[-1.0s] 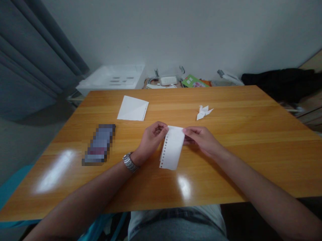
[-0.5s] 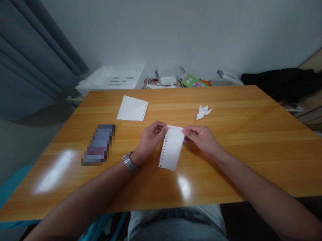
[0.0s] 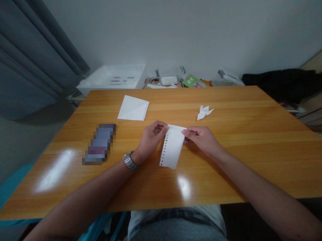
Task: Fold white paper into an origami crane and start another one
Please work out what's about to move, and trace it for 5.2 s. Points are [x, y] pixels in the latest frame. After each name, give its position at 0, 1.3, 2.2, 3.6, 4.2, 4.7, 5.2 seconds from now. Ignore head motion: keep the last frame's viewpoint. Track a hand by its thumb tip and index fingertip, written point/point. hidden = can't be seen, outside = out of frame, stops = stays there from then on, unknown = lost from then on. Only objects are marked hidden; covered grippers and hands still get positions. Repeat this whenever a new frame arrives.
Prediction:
folded white paper sheet: [173, 147] [175, 137] [177, 136] [178, 130] [175, 126] [176, 126] [173, 134]
right hand: [182, 132]/[181, 137] [184, 130]/[182, 136] [181, 132]/[181, 137] [182, 133]/[182, 138] [179, 140]/[179, 143] [179, 140]/[181, 143] [177, 147]/[181, 150]

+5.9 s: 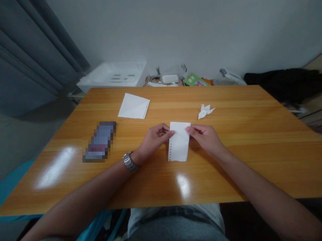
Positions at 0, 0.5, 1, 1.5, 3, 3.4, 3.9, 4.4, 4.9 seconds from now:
folded white paper sheet: [179, 141] [179, 145] [179, 150] [181, 155] [170, 140] [176, 134] stops
left hand: [176, 133]/[172, 135] [173, 129]/[170, 131] [174, 130]/[171, 131] [176, 133]/[175, 134] [162, 128]/[163, 125] [170, 140]/[174, 131] [171, 143]/[175, 131] [172, 142]/[175, 133] [171, 143]/[174, 135]
right hand: [186, 129]/[184, 134] [185, 130]/[184, 136] [185, 131]/[181, 135] [180, 138]/[184, 146] [182, 139]/[175, 135] [184, 134]/[178, 127] [177, 140]/[176, 126] [186, 140]/[183, 126] [185, 142]/[180, 137]

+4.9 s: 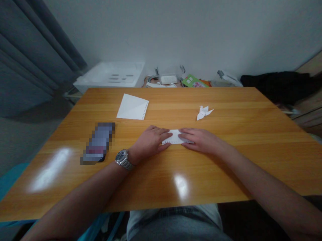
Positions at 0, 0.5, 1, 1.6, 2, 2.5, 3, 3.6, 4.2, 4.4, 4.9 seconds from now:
folded white paper sheet: [174, 137] [178, 135] [176, 135] [176, 135] [175, 135] [176, 135] [176, 135] [175, 136] [173, 130] [173, 128] [179, 144]
left hand: [170, 144]/[172, 135] [171, 136]/[173, 132] [167, 131]/[170, 127] [167, 131]/[169, 126] [167, 129]/[166, 124] [168, 129]/[167, 125] [168, 129]/[168, 126] [167, 129]/[168, 127] [163, 125]/[164, 122] [163, 125]/[164, 122] [174, 136]/[174, 135]
right hand: [184, 143]/[178, 137] [185, 133]/[181, 132] [186, 130]/[186, 131] [186, 130]/[186, 131] [186, 130]/[187, 131] [186, 130]/[188, 131] [186, 130]/[187, 130] [186, 132]/[187, 133] [182, 137]/[178, 139] [178, 140]/[174, 141] [184, 137]/[182, 135]

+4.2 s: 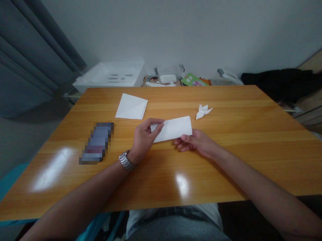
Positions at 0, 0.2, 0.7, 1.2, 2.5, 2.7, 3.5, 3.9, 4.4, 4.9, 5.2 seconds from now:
folded white paper sheet: [172, 129] [172, 127] [179, 144] [180, 152] [174, 139] [174, 140] [177, 134] [178, 135] [179, 137] stops
left hand: [162, 125]/[162, 122] [162, 125]/[162, 122] [173, 136]/[173, 134] [176, 142]/[179, 141] [175, 134]/[173, 134] [175, 134]/[173, 134] [171, 129]/[172, 131] [171, 128]/[173, 132] [169, 127]/[171, 130] [167, 125]/[167, 127] [167, 125]/[168, 127]
right hand: [181, 136]/[177, 139] [177, 140]/[173, 141] [183, 137]/[181, 135] [178, 143]/[179, 146] [178, 134]/[177, 137] [177, 135]/[177, 138] [182, 129]/[181, 132] stops

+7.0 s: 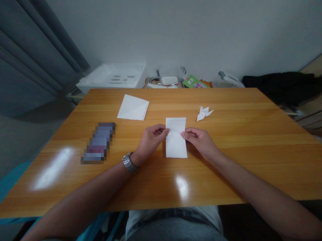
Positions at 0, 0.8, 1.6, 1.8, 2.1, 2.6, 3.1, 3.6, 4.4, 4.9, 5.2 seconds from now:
folded white paper sheet: [176, 138] [179, 134] [178, 134] [177, 135] [178, 136] [179, 133] [178, 134] [179, 133] [181, 131] [182, 129] [183, 129]
left hand: [171, 130]/[169, 133] [174, 133]/[172, 136] [171, 130]/[169, 132] [171, 130]/[169, 132] [170, 129]/[169, 133] [174, 133]/[171, 138] [175, 135]/[173, 137] [174, 132]/[175, 135] [175, 135]/[175, 139] [176, 138]/[175, 142] [175, 139]/[174, 143]
right hand: [181, 134]/[181, 136] [184, 131]/[183, 134] [184, 132]/[183, 137] [183, 133]/[183, 137] [183, 133]/[182, 137] [185, 130]/[184, 134] [184, 131]/[183, 134] [185, 130]/[184, 134] [187, 129]/[186, 133] [188, 127]/[188, 131] [189, 127]/[188, 131]

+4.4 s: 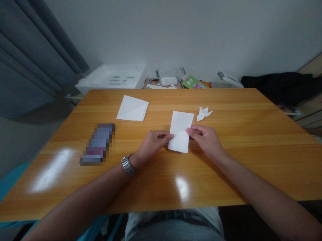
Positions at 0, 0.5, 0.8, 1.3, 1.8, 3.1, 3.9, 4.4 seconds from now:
folded white paper sheet: [181, 132] [182, 130] [183, 130] [184, 127] [184, 127] [180, 133] [175, 136] [175, 134]
left hand: [175, 136]/[175, 140] [176, 139]/[175, 143] [175, 139]/[173, 144] [176, 140]/[175, 142] [174, 137]/[174, 141] [170, 141]/[178, 133] [168, 142]/[173, 140] [171, 140]/[171, 140]
right hand: [186, 129]/[186, 134] [188, 128]/[187, 132] [189, 128]/[187, 131] [190, 126]/[189, 129] [190, 126]/[188, 129] [185, 130]/[184, 132] [190, 146]/[177, 142] [181, 140]/[178, 140]

